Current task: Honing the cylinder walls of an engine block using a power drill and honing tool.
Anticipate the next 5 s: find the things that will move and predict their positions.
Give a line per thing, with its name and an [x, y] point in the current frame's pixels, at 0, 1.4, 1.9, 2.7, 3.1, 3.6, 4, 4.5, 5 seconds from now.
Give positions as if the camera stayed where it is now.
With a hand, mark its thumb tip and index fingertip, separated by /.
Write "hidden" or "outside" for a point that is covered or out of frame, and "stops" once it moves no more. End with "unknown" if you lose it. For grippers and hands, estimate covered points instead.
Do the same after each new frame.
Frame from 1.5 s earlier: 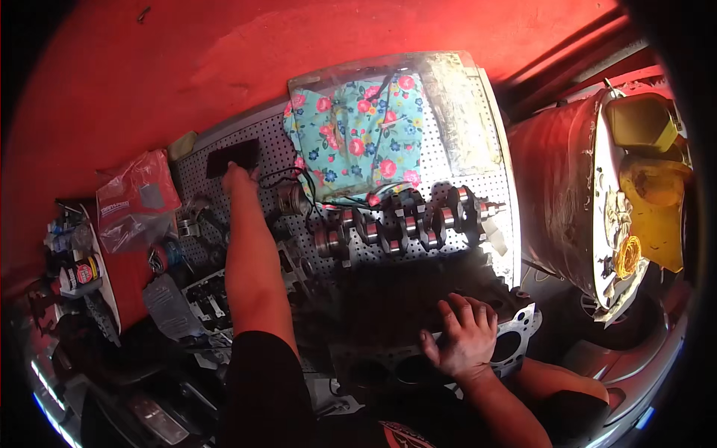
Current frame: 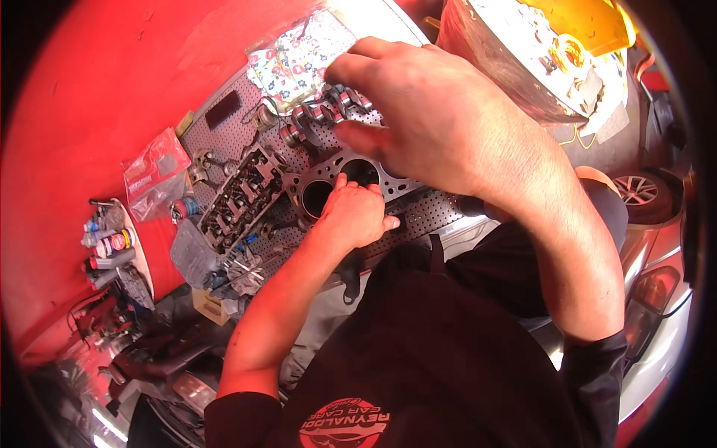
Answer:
teal power drill with honing bit: [348, 267] [348, 267] [330, 259] [332, 253] [331, 252] [321, 274] [297, 329] [274, 324] [266, 270]
left hand: [379, 219]/[367, 196] [364, 245]/[364, 198] [360, 277]/[330, 268] [369, 268]/[341, 270] [359, 272]/[338, 274] [340, 306]/[323, 298] [332, 368]/[316, 354] [303, 379]/[280, 343] [282, 339]/[273, 308]
right hand: [358, 117]/[352, 75] [373, 147]/[376, 122] [361, 224]/[369, 189] [398, 202]/[414, 174] [407, 269]/[397, 245] [389, 273]/[372, 252] [304, 323]/[269, 333] [287, 332]/[253, 324] [292, 277]/[257, 239]

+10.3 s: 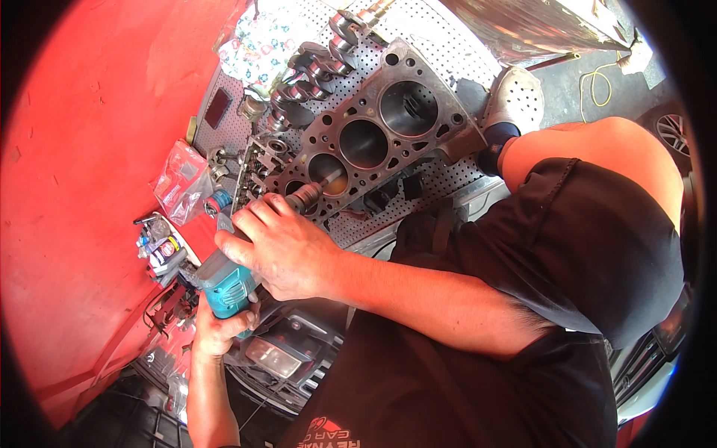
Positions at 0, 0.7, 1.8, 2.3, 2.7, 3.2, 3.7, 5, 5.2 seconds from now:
teal power drill with honing bit: [241, 263] [238, 255] [242, 260] [240, 256] [239, 258] [237, 264] [245, 271] [254, 249] [263, 244]
left hand: [254, 318]/[252, 295] [251, 311]/[248, 287] [253, 314]/[252, 292] [250, 312]/[249, 290] [249, 312]/[249, 289] [251, 318]/[249, 295] [261, 324]/[258, 299] [261, 303]/[260, 283] [269, 296]/[269, 281]
right hand: [265, 269]/[225, 235] [262, 262]/[216, 226] [267, 268]/[223, 232] [263, 262]/[221, 227] [261, 262]/[219, 227] [262, 268]/[220, 238] [267, 277]/[228, 243] [280, 258]/[238, 223] [288, 253]/[249, 218]

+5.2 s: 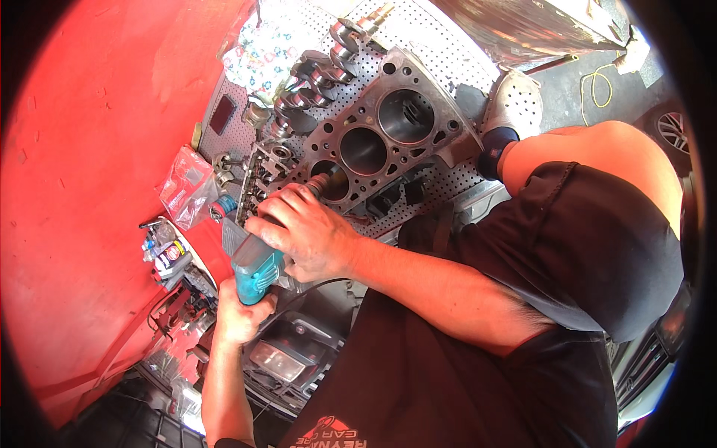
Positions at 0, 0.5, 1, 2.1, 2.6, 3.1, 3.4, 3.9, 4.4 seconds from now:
teal power drill with honing bit: [267, 248] [277, 240] [284, 225] [299, 204] [274, 235] [242, 265] [238, 269] [246, 279] [246, 277]
left hand: [273, 298]/[273, 283] [280, 288]/[280, 280] [287, 276]/[286, 269] [295, 253]/[298, 243] [274, 284]/[273, 279] [247, 312]/[247, 294] [245, 317]/[246, 297] [257, 328]/[253, 301] [258, 326]/[256, 304]
right hand: [291, 256]/[253, 223] [299, 250]/[264, 211] [307, 236]/[277, 199] [315, 220]/[300, 173] [292, 246]/[264, 204] [261, 273]/[224, 241] [257, 274]/[221, 245] [264, 285]/[227, 259] [266, 284]/[228, 259]

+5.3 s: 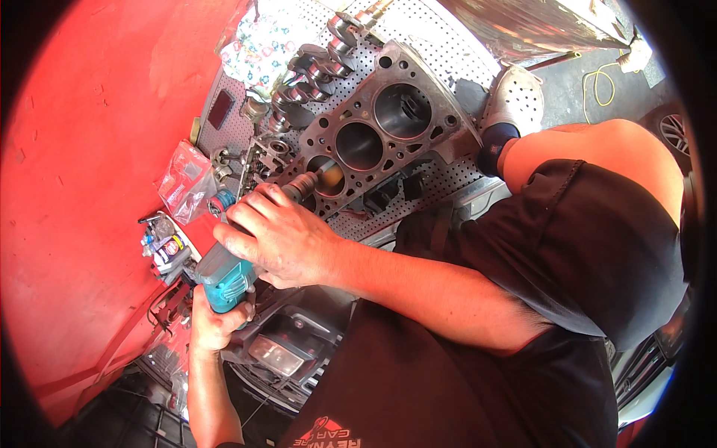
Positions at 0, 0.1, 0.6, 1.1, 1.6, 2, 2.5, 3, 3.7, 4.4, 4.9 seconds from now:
teal power drill with honing bit: [242, 255] [243, 254] [247, 256] [245, 263] [245, 257] [249, 265] [250, 262] [258, 257] [278, 222] [296, 198] [277, 228]
left hand: [249, 308]/[251, 287] [249, 307]/[252, 287] [253, 308]/[256, 288] [255, 311]/[257, 292] [254, 307]/[256, 290] [255, 311]/[256, 295] [257, 308]/[256, 294] [262, 304]/[261, 295] [278, 271]/[279, 264] [291, 248]/[295, 237] [275, 277]/[277, 263]
right hand: [266, 268]/[221, 229] [268, 268]/[221, 228] [270, 268]/[226, 229] [268, 271]/[227, 235] [269, 269]/[225, 231] [268, 271]/[233, 237] [270, 267]/[231, 236] [278, 265]/[241, 231] [299, 234]/[271, 192] [311, 215]/[295, 167] [289, 232]/[268, 194]

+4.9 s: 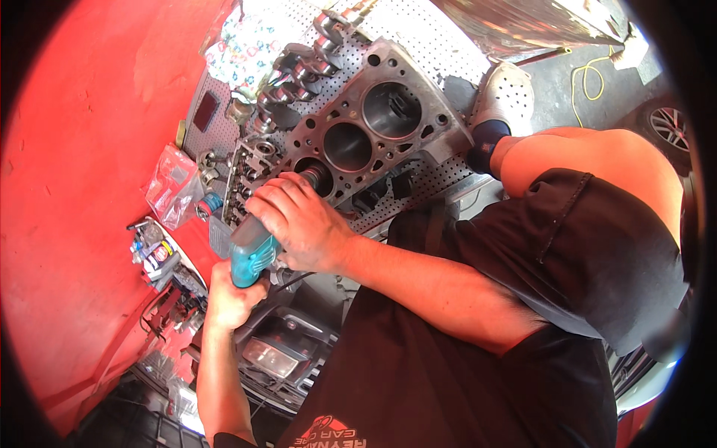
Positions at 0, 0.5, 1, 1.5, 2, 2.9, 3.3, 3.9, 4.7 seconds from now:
teal power drill with honing bit: [264, 235] [234, 279] [238, 290] [236, 288] [229, 274] [230, 268] [233, 273] [225, 258] [228, 264]
left hand: [265, 285]/[266, 270] [244, 322]/[241, 306] [252, 334]/[250, 314] [253, 333]/[251, 313] [241, 322]/[242, 303] [236, 317]/[238, 297] [241, 323]/[243, 304] [232, 309]/[234, 294] [236, 312]/[237, 303]
right hand: [276, 239]/[253, 201] [244, 282]/[212, 252] [251, 293]/[217, 266] [253, 291]/[218, 265] [246, 277]/[207, 250] [244, 273]/[211, 240] [250, 277]/[217, 247] [243, 261]/[210, 230] [245, 267]/[213, 234]

